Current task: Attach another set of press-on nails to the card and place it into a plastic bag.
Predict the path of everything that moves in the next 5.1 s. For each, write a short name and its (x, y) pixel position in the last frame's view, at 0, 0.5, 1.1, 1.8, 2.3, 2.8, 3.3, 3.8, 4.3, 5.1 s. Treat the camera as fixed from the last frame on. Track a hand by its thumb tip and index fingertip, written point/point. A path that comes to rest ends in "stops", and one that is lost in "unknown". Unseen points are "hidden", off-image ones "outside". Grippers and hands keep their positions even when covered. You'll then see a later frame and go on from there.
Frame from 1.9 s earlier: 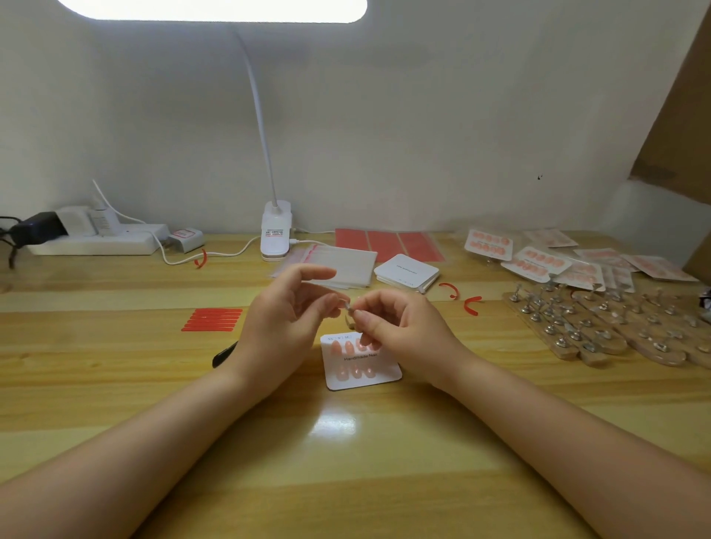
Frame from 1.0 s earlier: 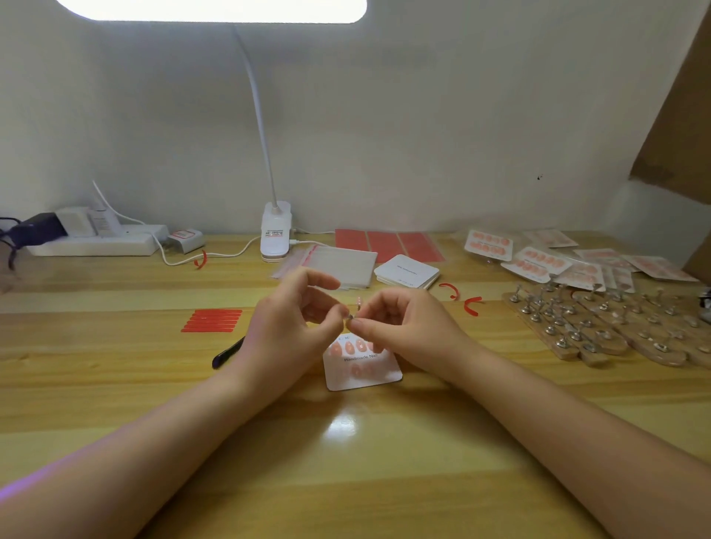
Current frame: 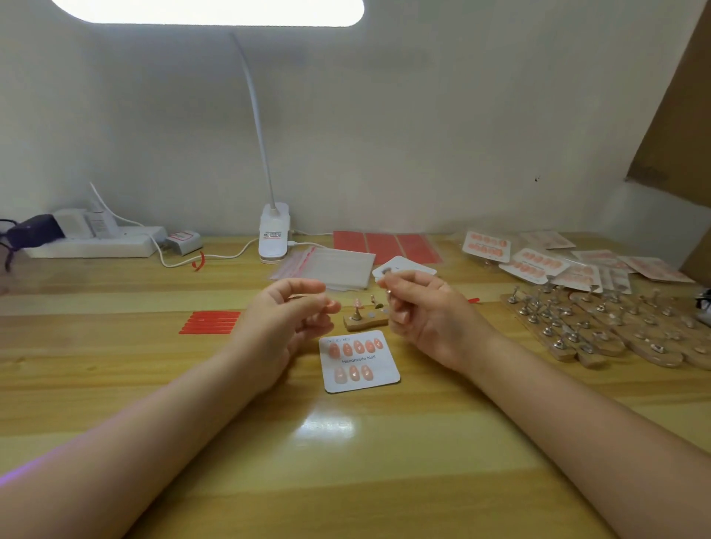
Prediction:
pink press-on nail: (334, 304) (337, 306) (341, 306) (352, 316) (350, 313) (349, 309) (337, 303) (339, 307) (342, 309) (344, 318)
small metal nail stand: (388, 280) (371, 299) (375, 308) stops
left hand: (326, 301)/(323, 289) (329, 300)/(327, 292) (339, 299)/(329, 289) (348, 317)/(348, 299) (351, 322)/(356, 300) (342, 303)/(331, 293) (333, 294)/(324, 284) (335, 299)/(327, 289) (337, 301)/(332, 292) (345, 304)/(330, 292)
right hand: (384, 281)/(380, 287) (374, 301)/(375, 307) (372, 308)/(374, 318) (354, 318)/(354, 328) (364, 327)/(371, 335) (353, 309)/(355, 318) (373, 292)/(381, 310) (376, 306)/(370, 306) (395, 276)/(402, 307) (342, 324)/(345, 324)

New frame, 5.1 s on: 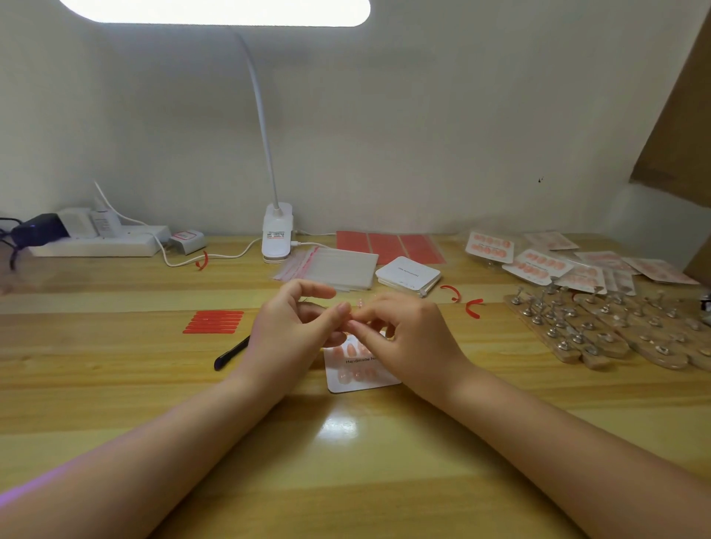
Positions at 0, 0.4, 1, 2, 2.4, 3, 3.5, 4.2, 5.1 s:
white nail display card: (361, 362) (361, 362) (363, 362) (344, 316) (357, 294) (352, 289) stops
pink press-on nail: (348, 318) (352, 303) hidden hidden hidden hidden (367, 303) hidden hidden
left hand: (350, 305)/(334, 292) (353, 322)/(352, 289) (341, 322)/(341, 292) (319, 283)/(319, 273) (345, 290)/(342, 282) (363, 306)/(358, 307) (367, 306)/(355, 289) (360, 303)/(362, 293) (344, 297)/(325, 269)
right hand: (346, 324)/(349, 324) (353, 302)/(347, 318) (376, 367)/(391, 338) (373, 319)/(370, 295) (382, 295)/(382, 286) (377, 287)/(377, 278) (379, 283)/(380, 271) (378, 282)/(380, 271) (362, 310)/(357, 300)

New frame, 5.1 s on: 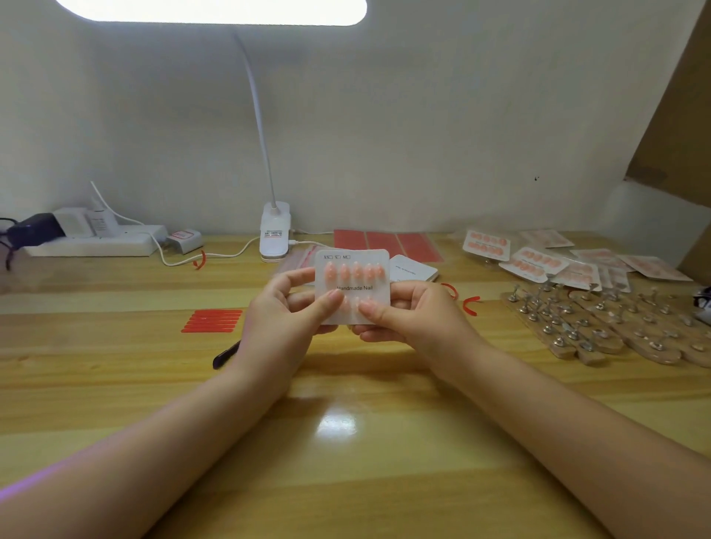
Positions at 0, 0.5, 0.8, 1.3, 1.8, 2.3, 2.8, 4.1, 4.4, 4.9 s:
white nail display card: (352, 287) (348, 300) (349, 325) (364, 359) (364, 360) (364, 359) (364, 360) (365, 362) (364, 362) (358, 366)
pink press-on nail: hidden (358, 317) (367, 347) (379, 369) stops
left hand: (342, 295)/(322, 267) (339, 307)/(312, 256) (337, 315)/(336, 273) (356, 333)/(348, 308) (349, 327)/(347, 306) (349, 327)/(348, 310) (349, 329)/(347, 312) (366, 336)/(353, 286) (365, 337)/(353, 285) (352, 315)/(347, 272)
right hand: (360, 308)/(355, 298) (364, 313)/(352, 306) (384, 288)/(386, 328) (397, 282)/(389, 282) (362, 293)/(366, 294) (387, 277)/(377, 280) (385, 266)/(375, 271) (360, 310)/(364, 316) (356, 308)/(363, 320) (361, 311)/(358, 311)

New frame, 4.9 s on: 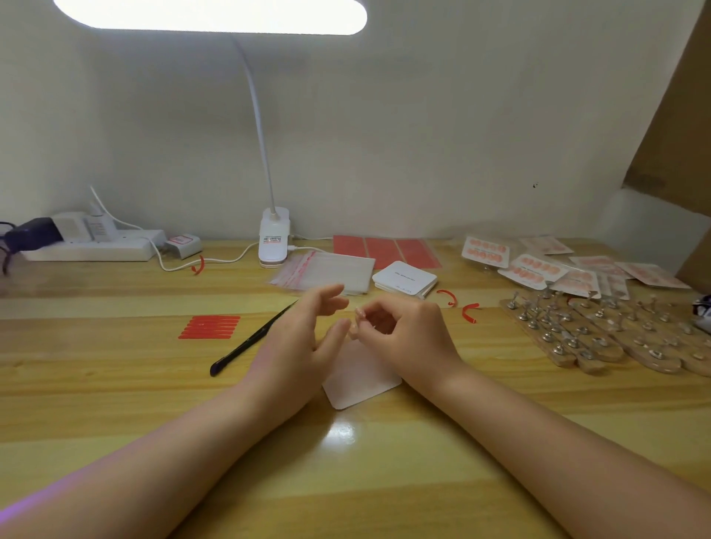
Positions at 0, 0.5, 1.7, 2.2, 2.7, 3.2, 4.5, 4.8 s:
pink press-on nail: (359, 315) (348, 317) (345, 317) (347, 319) (345, 316) (352, 318) (351, 316) (339, 305)
left hand: (351, 322)/(346, 279) (342, 316)/(343, 290) (348, 317)/(332, 291) (348, 315)/(332, 284) (345, 320)/(338, 287) (352, 320)/(345, 279) (344, 315)/(340, 285) (338, 308)/(331, 280)
right hand: (360, 318)/(357, 318) (353, 324)/(351, 322) (357, 321)/(364, 329) (348, 325)/(343, 323) (353, 325)/(348, 329) (356, 322)/(351, 328) (355, 316)/(352, 325) (387, 292)/(390, 320)

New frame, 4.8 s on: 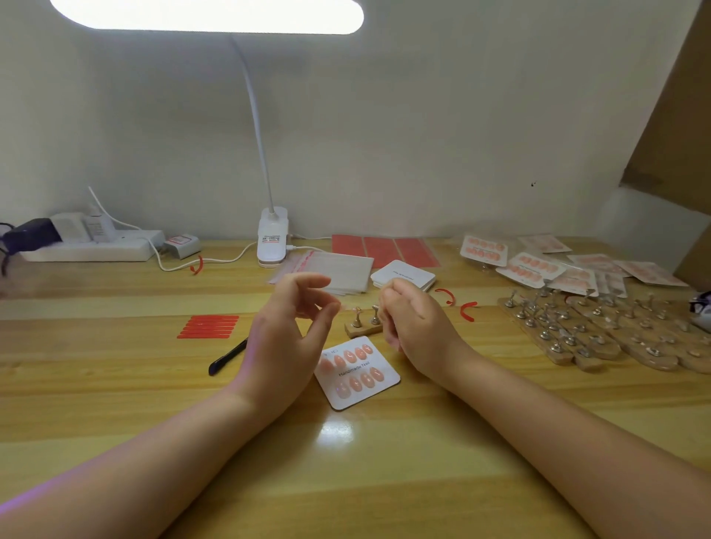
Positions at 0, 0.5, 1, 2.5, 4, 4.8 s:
white nail display card: (355, 372) (355, 372) (355, 372) (355, 372) (332, 351) (347, 310)
pink press-on nail: (377, 374) (377, 374) (377, 374) (377, 374) (343, 372) hidden
pink press-on nail: (337, 304) (333, 303) (333, 304) (355, 317) (327, 300) (348, 295)
left hand: (337, 307)/(329, 280) (335, 305)/(326, 280) (336, 308)/(328, 281) (353, 324)/(346, 290) (326, 302)/(314, 272) (353, 315)/(350, 285)
right hand: (385, 291)/(388, 319) (362, 280)/(378, 279) (356, 275)/(380, 288) (363, 317)/(354, 324) (356, 347)/(345, 334) (364, 312)/(361, 303)

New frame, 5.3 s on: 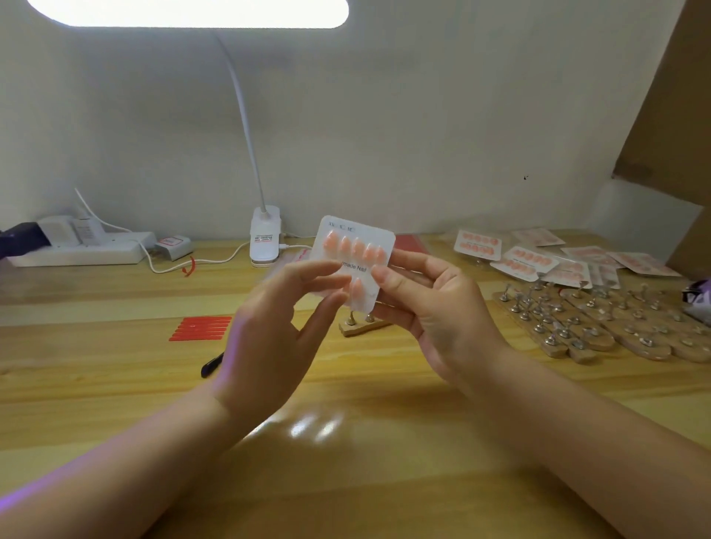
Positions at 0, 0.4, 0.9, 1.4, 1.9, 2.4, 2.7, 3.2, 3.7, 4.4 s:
white nail display card: (350, 263) (346, 263) (344, 271) (353, 265) (342, 274) (342, 276) (339, 278) stops
pink press-on nail: (355, 288) (360, 290) (366, 291) (372, 293) (363, 296) (351, 299) hidden hidden hidden hidden
left hand: (344, 294)/(336, 255) (362, 290)/(350, 252) (359, 292)/(361, 251) (346, 295)/(350, 241) (359, 292)/(353, 258) (348, 288)/(333, 260) (359, 292)/(339, 268) (361, 295)/(350, 287) (362, 297)/(349, 264) (364, 298)/(350, 273)
right hand: (376, 272)/(376, 255) (371, 266)/(371, 255) (364, 271)/(369, 263) (376, 263)/(374, 257) (365, 275)/(370, 265) (364, 276)/(370, 267) (360, 278)/(368, 267) (363, 280)/(370, 269) stops

